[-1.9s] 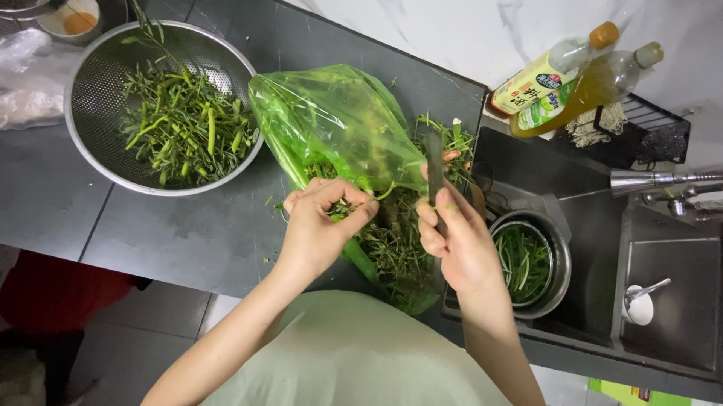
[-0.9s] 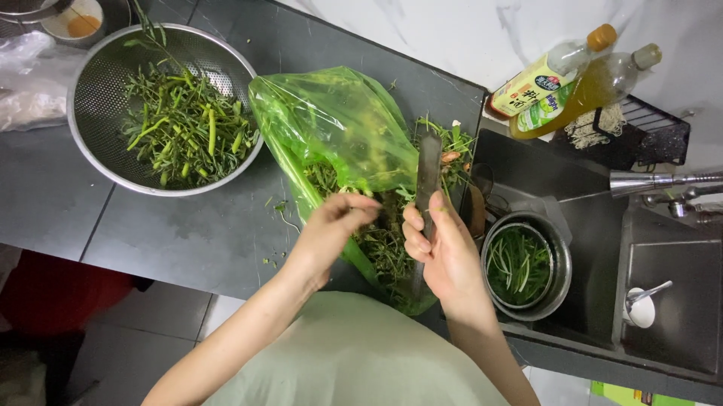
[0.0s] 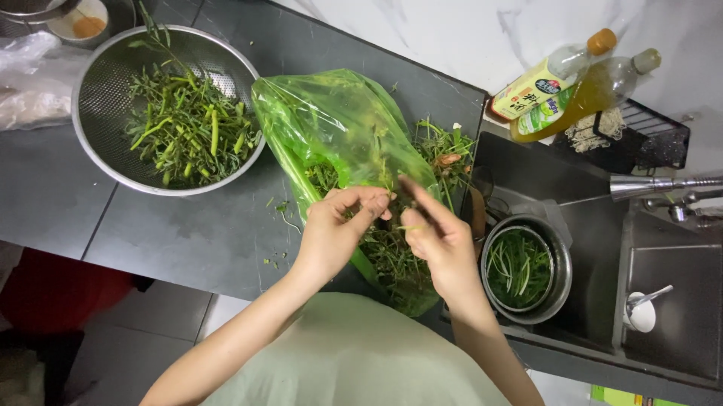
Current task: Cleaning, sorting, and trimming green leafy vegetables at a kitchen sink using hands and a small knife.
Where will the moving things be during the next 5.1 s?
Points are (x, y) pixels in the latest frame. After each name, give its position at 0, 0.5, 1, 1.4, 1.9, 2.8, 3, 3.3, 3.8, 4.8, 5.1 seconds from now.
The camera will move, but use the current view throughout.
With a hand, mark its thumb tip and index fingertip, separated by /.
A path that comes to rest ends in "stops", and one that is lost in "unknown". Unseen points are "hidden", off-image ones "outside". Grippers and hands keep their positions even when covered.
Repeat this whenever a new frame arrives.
small kitchen knife: (413, 201) (429, 194) (430, 170) (431, 165) (433, 169) (437, 175) (436, 175) (439, 172) (441, 171) (415, 193) (396, 193)
thin leafy green sprig: (385, 180) (213, 125) hidden hidden hidden hidden hidden hidden hidden hidden hidden
thick pale knobbly stalk: hidden (390, 203) (390, 203) (390, 203) (389, 196) (407, 182) (406, 184) (407, 182) (411, 180) (398, 163) (398, 163)
left hand: (384, 204)/(389, 202) (220, 120)/(218, 123) (357, 219)/(357, 213) (351, 178)/(354, 174) (370, 103)/(385, 99) (351, 163)/(355, 163) (377, 181)/(383, 175) (381, 184)/(382, 175) (362, 148)/(368, 148) (375, 199)/(374, 193) (377, 204)/(377, 200)
right hand: (409, 217)/(407, 181) (432, 209)/(427, 185) (410, 176)/(409, 185) (412, 176)/(407, 162) (378, 179)/(391, 169) (403, 187)/(412, 182) (401, 186)/(412, 182) (402, 182)/(411, 180) (400, 179)/(414, 174) (429, 182)/(401, 227) (395, 204)/(398, 175)

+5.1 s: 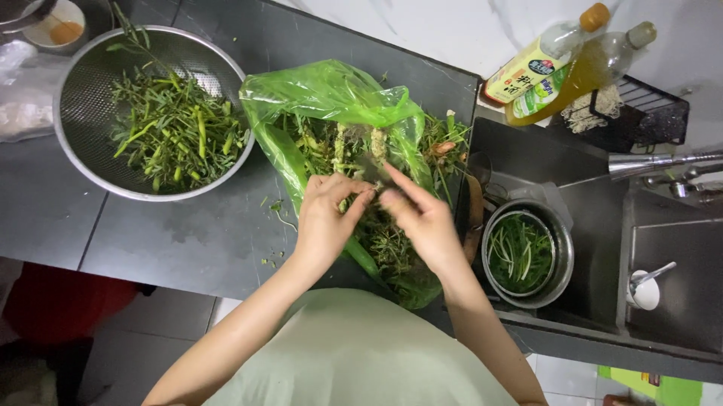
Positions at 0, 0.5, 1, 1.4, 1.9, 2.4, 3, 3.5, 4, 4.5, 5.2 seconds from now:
small kitchen knife: (386, 184) (395, 185) (385, 185) (404, 168) (416, 168) (391, 186) (387, 187) (393, 188) (399, 183) (409, 175) (401, 176)
short green vegetable stem: (374, 187) (371, 182) (370, 179) (374, 178) (375, 173) (375, 179) (371, 179) (375, 183) (380, 180) stops
left hand: (368, 197)/(369, 193) (364, 187)/(360, 190) (364, 186)/(360, 191) (362, 184)/(357, 192) (360, 179)/(357, 176) (366, 184)/(370, 181) (372, 179)/(374, 178) (373, 182)/(378, 180) (373, 181)/(378, 177) (372, 180)/(379, 180) (374, 179)/(382, 183)
right hand: (386, 196)/(388, 165) (394, 186)/(390, 165) (390, 191)/(382, 170) (412, 175)/(392, 171) (425, 170)/(399, 162) (394, 187)/(382, 165) (400, 188)/(378, 180) (407, 190)/(385, 180) (416, 184)/(392, 186) (425, 172)/(391, 168) (416, 174)/(395, 193)

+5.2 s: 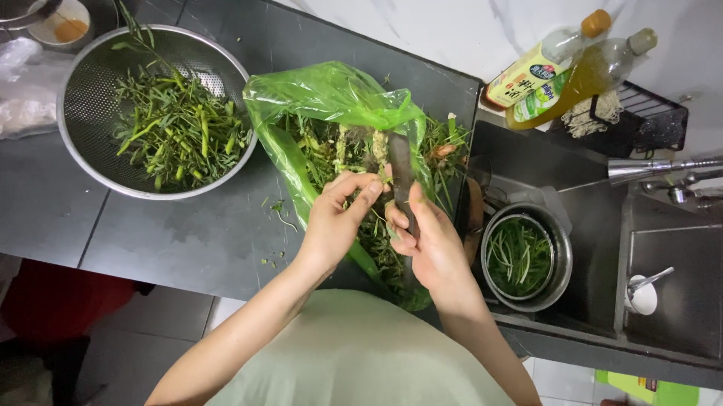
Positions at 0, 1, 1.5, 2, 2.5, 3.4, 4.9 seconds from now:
small kitchen knife: (403, 183) (397, 186) (386, 187) (406, 178) (416, 173) (453, 191) (387, 196)
short green vegetable stem: (384, 187) (375, 184) (371, 182) (381, 183) (380, 183) (393, 192) (369, 196)
left hand: (377, 185)/(385, 189) (377, 183)/(373, 186) (366, 188)/(365, 186) (370, 189)/(369, 188) (367, 189)/(367, 189) (376, 189)/(372, 169) (360, 204)/(359, 205)
right hand: (418, 180)/(397, 199) (409, 193)/(391, 200) (395, 193)/(378, 182) (414, 175)/(398, 198) (421, 181)/(409, 169) (408, 190)/(406, 188) (401, 196)/(388, 215)

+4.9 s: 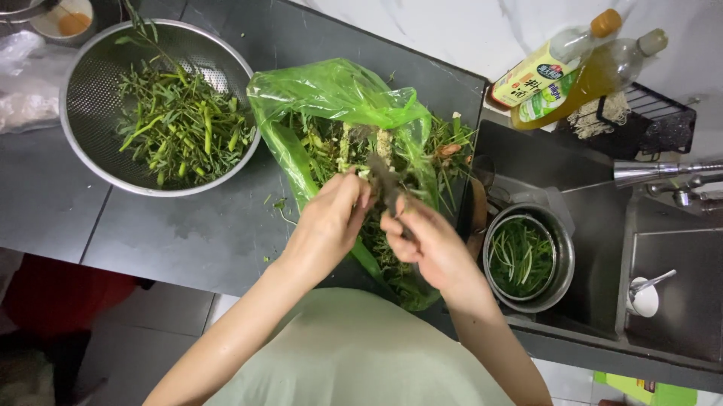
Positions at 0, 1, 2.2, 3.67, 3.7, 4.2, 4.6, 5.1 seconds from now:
small kitchen knife: (390, 195) (399, 197) (407, 189) (394, 198) (397, 196) (472, 172) (388, 234) (416, 196)
short green vegetable stem: (372, 195) (379, 193) (384, 190) (381, 192) (381, 193) (382, 196) (351, 200) (376, 194)
left hand: (362, 203)/(361, 204) (369, 201)/(371, 204) (377, 195)/(379, 191) (378, 193)/(378, 189) (379, 193)/(378, 189) (370, 194)/(371, 187) (371, 193)/(366, 194) (371, 203)/(367, 209)
right hand: (405, 195)/(391, 214) (413, 201)/(400, 219) (420, 179)/(390, 214) (411, 204)/(387, 188) (408, 205)/(386, 188) (487, 182)/(450, 170) (382, 251)/(376, 208) (416, 204)/(413, 175)

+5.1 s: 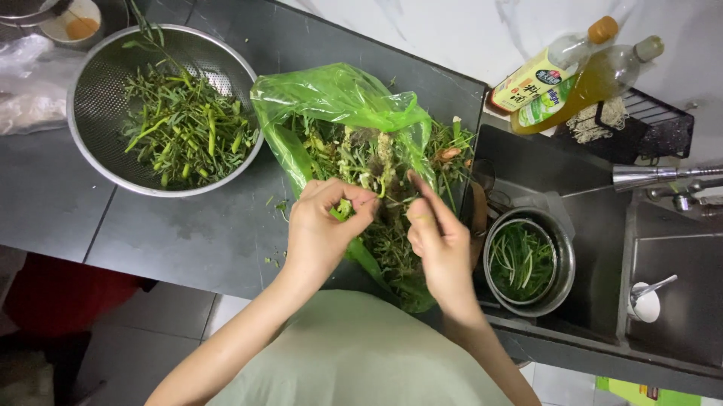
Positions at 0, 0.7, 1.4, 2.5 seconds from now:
small kitchen knife: (416, 197) (390, 195) (410, 194) (397, 197)
left hand: (372, 204)/(367, 210) (366, 202)/(368, 203) (370, 213)/(367, 209) (266, 164)/(269, 149)
right hand: (416, 205)/(413, 177) (400, 201)/(380, 185) (418, 195)/(396, 186) (405, 191)/(386, 208)

